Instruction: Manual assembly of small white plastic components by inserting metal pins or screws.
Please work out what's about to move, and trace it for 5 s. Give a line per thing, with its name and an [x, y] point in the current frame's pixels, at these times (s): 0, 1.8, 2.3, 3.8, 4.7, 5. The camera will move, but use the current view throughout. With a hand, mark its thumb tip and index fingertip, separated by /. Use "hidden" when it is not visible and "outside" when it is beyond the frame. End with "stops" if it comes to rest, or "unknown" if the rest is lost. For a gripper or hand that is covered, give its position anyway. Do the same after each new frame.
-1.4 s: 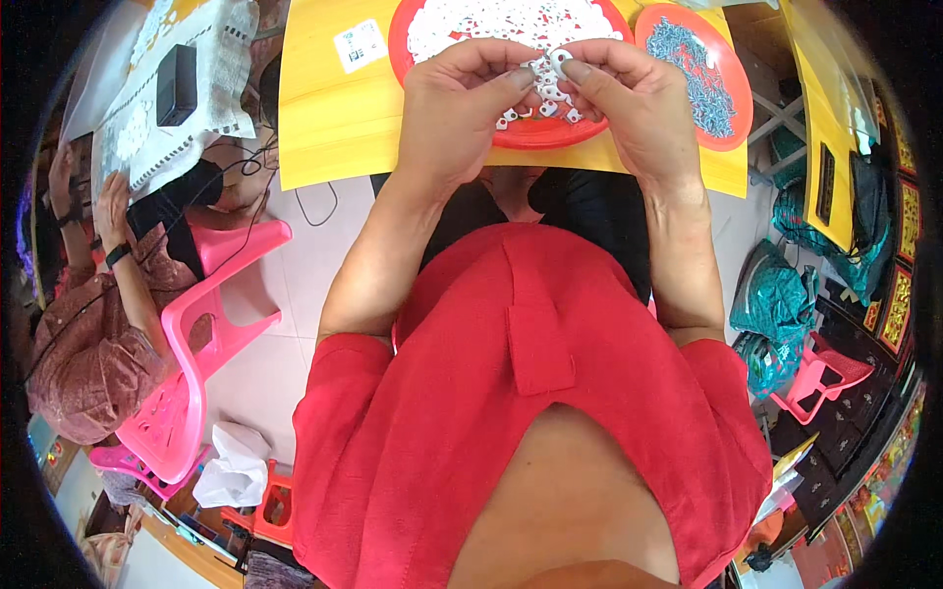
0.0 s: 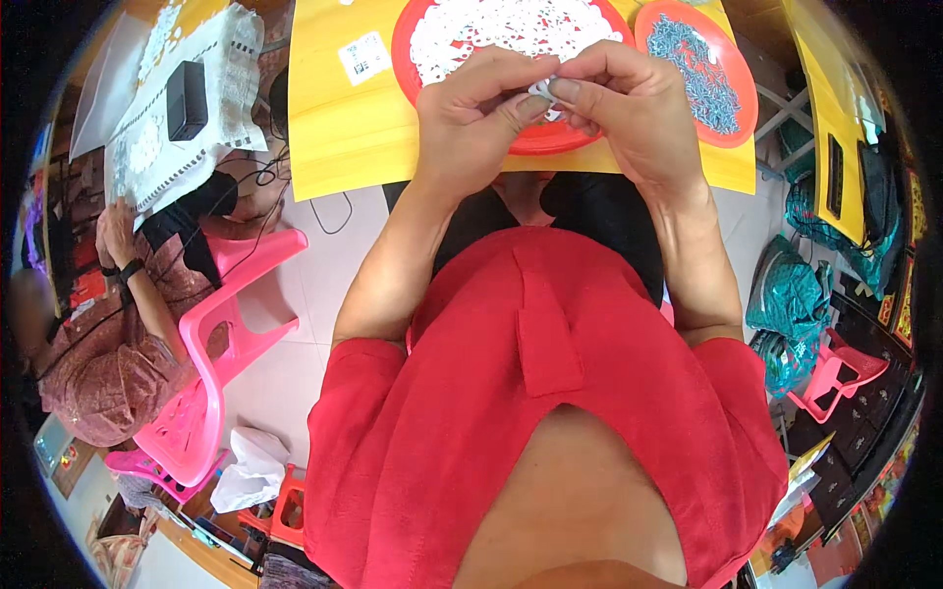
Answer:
left hand: [550, 101]/[555, 67] [487, 91]/[492, 65] [481, 114]/[485, 96] [477, 84]/[475, 73] [506, 86]/[507, 72] [508, 87]/[510, 70]
right hand: [561, 88]/[560, 82] outside [723, 91]/[722, 82] [725, 89]/[726, 84] [540, 75]/[528, 72] [542, 81]/[529, 73]

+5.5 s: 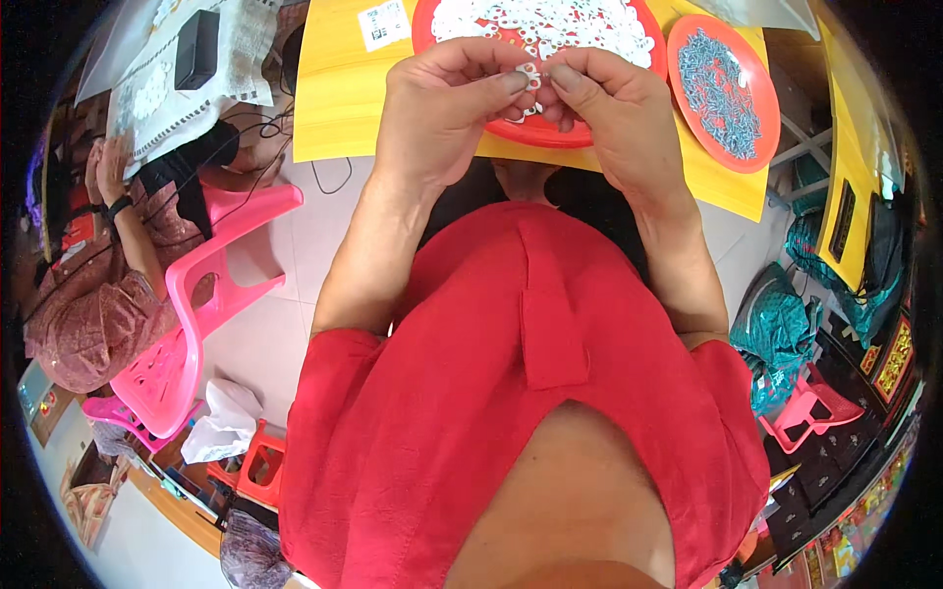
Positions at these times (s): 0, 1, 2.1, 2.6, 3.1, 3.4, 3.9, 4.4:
small white plastic piece: [529, 74] [532, 94] [514, 60] [530, 79] [493, 54] [470, 41] [434, 22] [503, 50]
small white plastic piece: hidden hidden hidden hidden hidden hidden [520, 55] [560, 55]
left hand: [518, 79]/[522, 53] [531, 88]/[538, 78] [502, 64]/[504, 43] [523, 76]/[528, 66] [429, 25]/[436, 5] [391, 23]/[394, 1] [425, 28]/[433, 6] [490, 60]/[504, 34]
right hand: [561, 70]/[542, 69] [549, 89]/[546, 84] [541, 75]/[535, 62] [549, 81]/[542, 75] [573, 49]/[568, 37] [518, 65]/[509, 56] [528, 61]/[525, 49] [582, 57]/[548, 38]

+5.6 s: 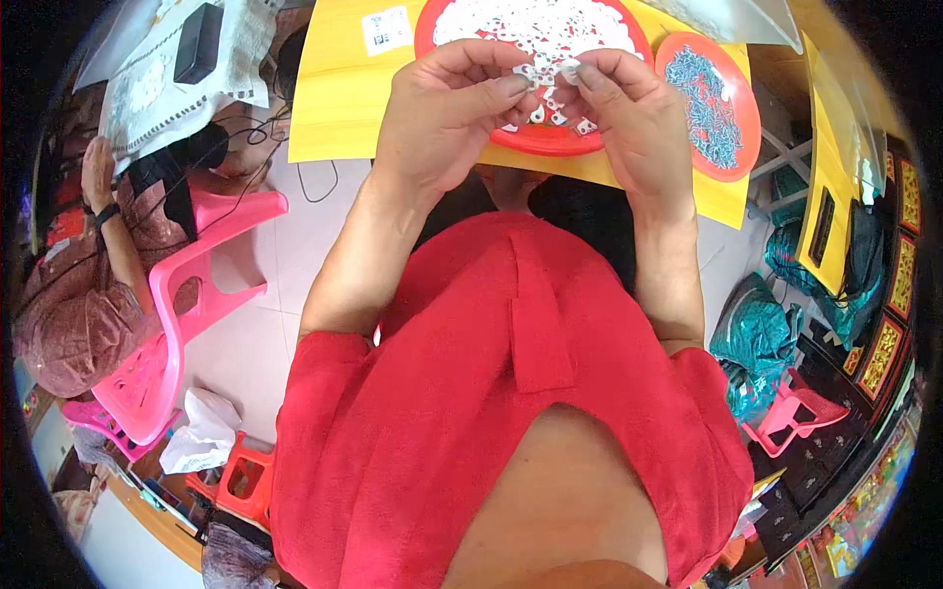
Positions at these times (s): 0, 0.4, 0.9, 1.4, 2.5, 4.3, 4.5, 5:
small white plastic piece: [570, 69] [564, 71] [561, 73] [551, 77] hidden hidden hidden hidden
left hand: [515, 80]/[523, 57] [523, 86]/[531, 64] [529, 87]/[535, 69] [532, 88]/[537, 71] [553, 113]/[561, 89] [499, 101]/[511, 93] [488, 104]/[495, 96] [481, 96]/[481, 88]
right hand: [585, 73]/[571, 59] [588, 73]/[565, 62] [576, 78]/[564, 67] [567, 82]/[559, 73] [561, 101]/[553, 107] unknown

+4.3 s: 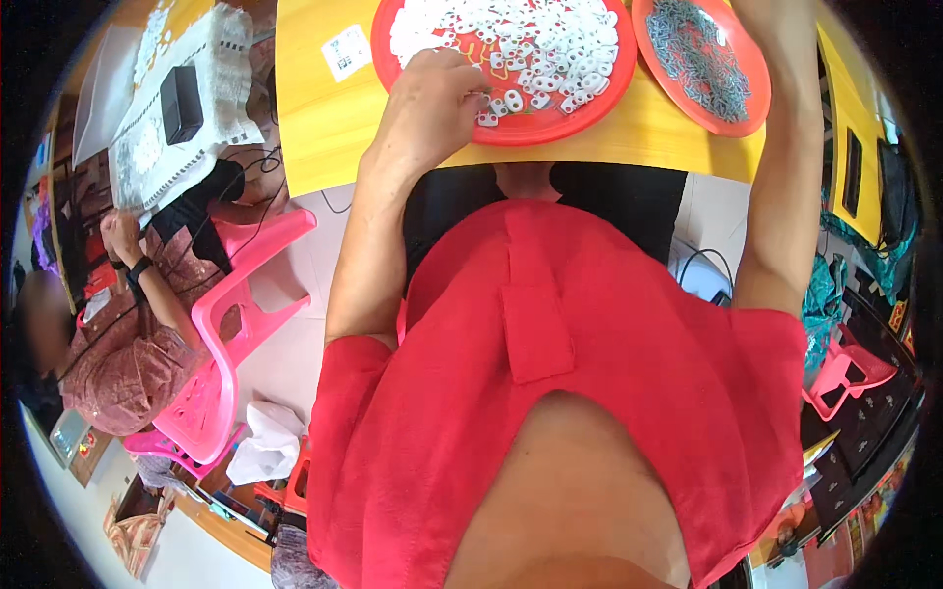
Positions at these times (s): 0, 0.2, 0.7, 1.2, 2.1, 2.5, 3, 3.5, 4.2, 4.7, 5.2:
small white plastic piece: hidden hidden [455, 88] [469, 72] [501, 63] [505, 69] [515, 75] [512, 78] [492, 54] [501, 64] [484, 50]
left hand: [473, 97]/[482, 86] [463, 103]/[469, 93] [452, 98]/[449, 90] [467, 82]/[463, 72] [497, 72]/[495, 53] [493, 73]/[495, 50] [503, 78]/[506, 56] [502, 80]/[506, 61] [485, 59]/[485, 47] [496, 68]/[493, 50] [479, 55]/[476, 40]

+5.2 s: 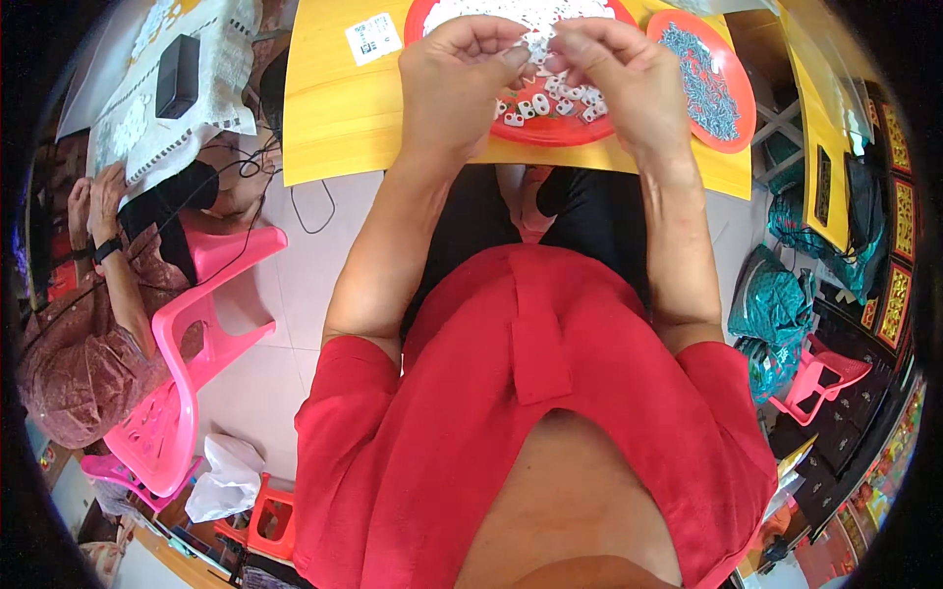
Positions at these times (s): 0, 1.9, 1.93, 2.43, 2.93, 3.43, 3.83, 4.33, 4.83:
small white plastic piece: [530, 44] [540, 44] [541, 44] [554, 54] [559, 54] [569, 59] [562, 65] [565, 75] [545, 55]
small white plastic piece: hidden [589, 60] [592, 59] [588, 50] [576, 52] [583, 58] [576, 59] [575, 73] [554, 49]
left hand: [526, 48]/[524, 34] [530, 42]/[538, 31] [533, 45]/[541, 32] [551, 58]/[561, 45] [561, 60]/[570, 46] [569, 67]/[577, 36] [574, 78]/[586, 35] [578, 93]/[583, 53] [543, 64]/[559, 21]
right hand: [572, 41]/[561, 39] [609, 66]/[587, 43] [611, 65]/[590, 42] [606, 62]/[595, 36] [591, 64]/[578, 37] [605, 65]/[599, 50] [599, 66]/[596, 54] [588, 80]/[589, 70] [587, 51]/[565, 37]

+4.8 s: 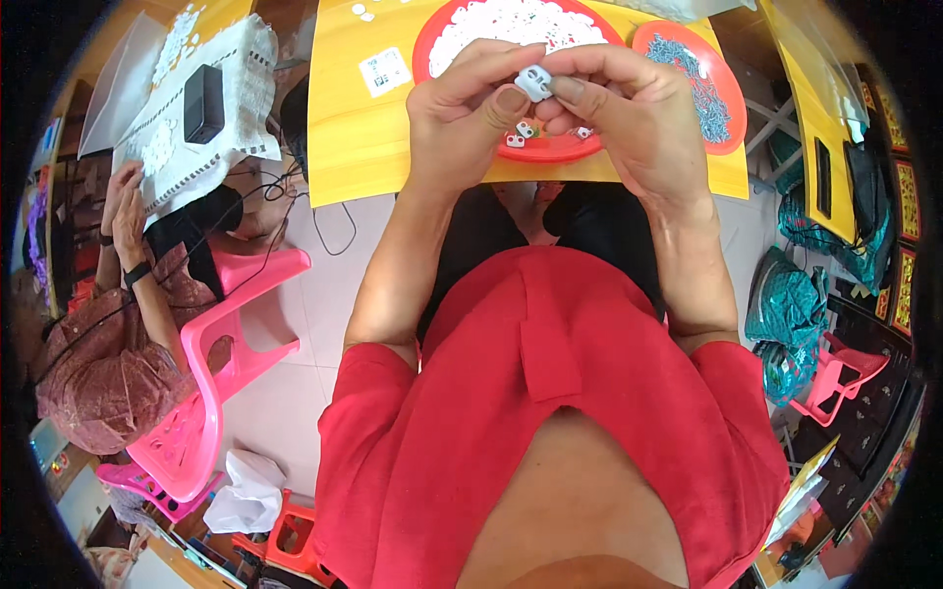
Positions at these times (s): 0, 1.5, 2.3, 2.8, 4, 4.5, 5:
left hand: [529, 94]/[540, 53] [478, 92]/[473, 77] [498, 106]/[503, 91] [511, 102]/[523, 93] [526, 98]/[524, 83] stops
right hand: [566, 78]/[547, 67] outside [690, 108]/[686, 100] [696, 93]/[690, 87] [554, 99]/[546, 93] [567, 88]/[555, 83] [561, 82]/[549, 81]

